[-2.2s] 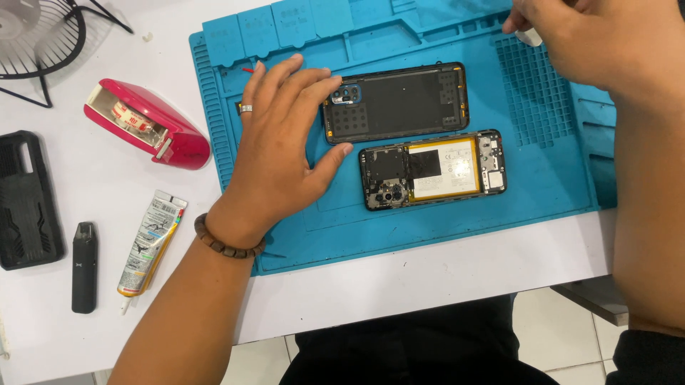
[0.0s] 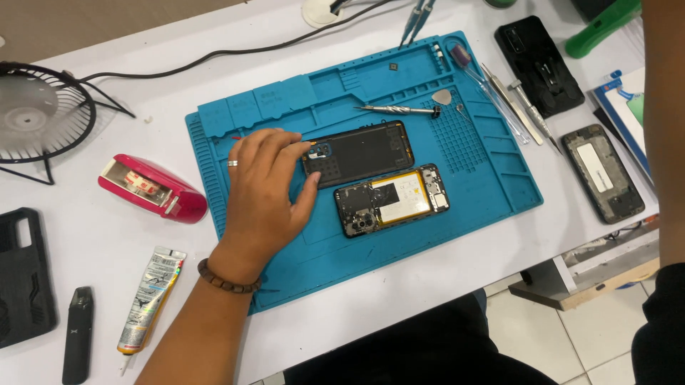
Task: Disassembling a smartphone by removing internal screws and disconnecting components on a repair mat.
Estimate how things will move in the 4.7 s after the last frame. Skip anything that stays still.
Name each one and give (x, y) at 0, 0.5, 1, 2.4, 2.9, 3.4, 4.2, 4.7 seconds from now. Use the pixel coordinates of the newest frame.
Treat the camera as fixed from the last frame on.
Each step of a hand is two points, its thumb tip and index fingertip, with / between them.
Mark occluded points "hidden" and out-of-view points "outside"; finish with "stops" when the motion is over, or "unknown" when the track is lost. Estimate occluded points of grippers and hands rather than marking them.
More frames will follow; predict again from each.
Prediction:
black phone back cover: (359, 154) (359, 154) (359, 154) (326, 149) (374, 189) stops
opened smartphone with exposed battery: (392, 200) (392, 200) (392, 200) (422, 193) (407, 81) (390, 98) (388, 130) (378, 139)
left hand: (316, 172)/(311, 148) (315, 174)/(307, 151) (327, 195)/(313, 150) (293, 176)/(270, 125) (334, 210)/(332, 155) (343, 215)/(345, 169) (341, 217)/(343, 171) (340, 218)/(339, 165)

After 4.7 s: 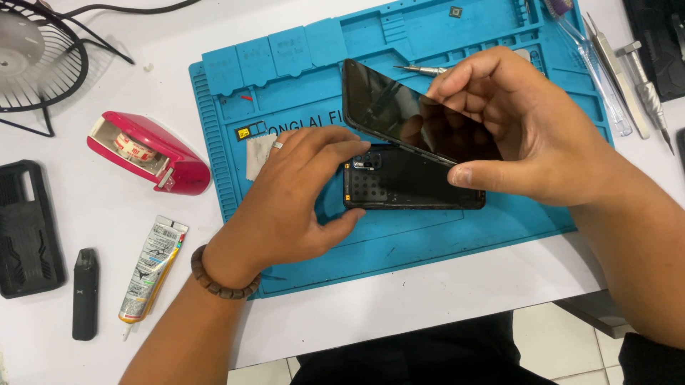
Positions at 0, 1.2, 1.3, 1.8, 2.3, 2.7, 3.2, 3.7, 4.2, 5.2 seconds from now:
black phone back cover: (413, 180) hidden hidden (389, 145) (389, 146) (383, 153) stops
opened smartphone with exposed battery: (421, 115) (406, 145) (406, 145) (460, 82) (436, 223) (426, 214) stops
strip of clear tape: hidden hidden hidden hidden hidden hidden hidden (160, 184) (178, 191) (304, 236)
left hand: (361, 211)/(365, 147) (349, 189)/(326, 104) (350, 189)/(327, 104) (349, 185)/(330, 106) (342, 183)/(335, 123) (249, 197)/(238, 154) (172, 216)/(109, 197) (173, 212)/(122, 189) (167, 221)/(120, 192) (171, 261)/(149, 235)
right hand: (453, 179)/(451, 93) (427, 191)/(407, 107) (430, 191)/(409, 107) (509, 93)/(440, 102) (454, 205)/(428, 213) (445, 217)/(429, 186) (441, 254)/(430, 184) (157, 183)/(184, 189) (189, 191)/(199, 205) (321, 241)/(332, 258)

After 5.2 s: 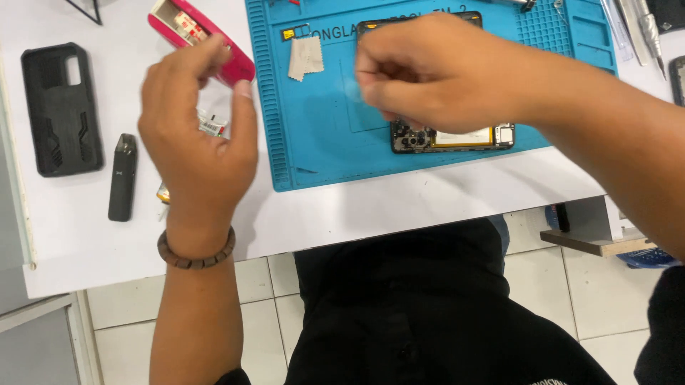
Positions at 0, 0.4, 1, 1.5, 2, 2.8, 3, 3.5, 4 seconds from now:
strip of clear tape: (360, 88) (505, 114) (499, 98) (495, 113) (460, 128) (458, 122) stops
left hand: (248, 85)/(237, 48) (503, 105)/(497, 106) (501, 93)/(499, 97) (472, 157)/(456, 113) (471, 172)/(452, 120) (469, 172)/(452, 126) (472, 174)/(456, 122) (471, 176)/(454, 125) (471, 175)/(454, 128)
right hand: (373, 95)/(382, 110) (527, 121)/(528, 139) (534, 97)/(504, 80) (517, 103)/(516, 108) (476, 126)/(478, 127) (475, 117)/(479, 117) (473, 117)/(478, 116) (467, 109)/(477, 109) (467, 109)/(477, 115)

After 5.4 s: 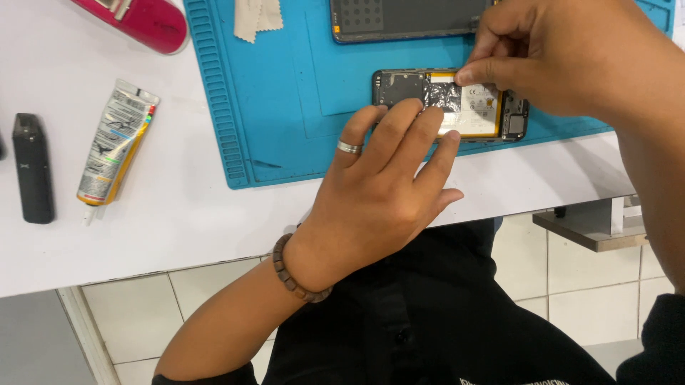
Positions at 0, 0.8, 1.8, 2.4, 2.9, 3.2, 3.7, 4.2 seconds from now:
strip of clear tape: hidden hidden (325, 81) (547, 126) (549, 113) (534, 120) (526, 121) (518, 119)
left hand: (459, 190)/(442, 144) (120, 46)/(76, 31) (102, 55)/(99, 24) (567, 129)/(548, 135) (533, 110)/(523, 124) (541, 109)/(529, 123) (525, 114)/(513, 128) (512, 104)/(494, 126)
right hand: (465, 71)/(485, 80) outside/(192, 12) (321, 59)/(354, 88) (543, 134)/(538, 140) (555, 116)/(549, 108) (538, 122)/(534, 121) (538, 120)/(539, 129) (523, 124)/(542, 140)

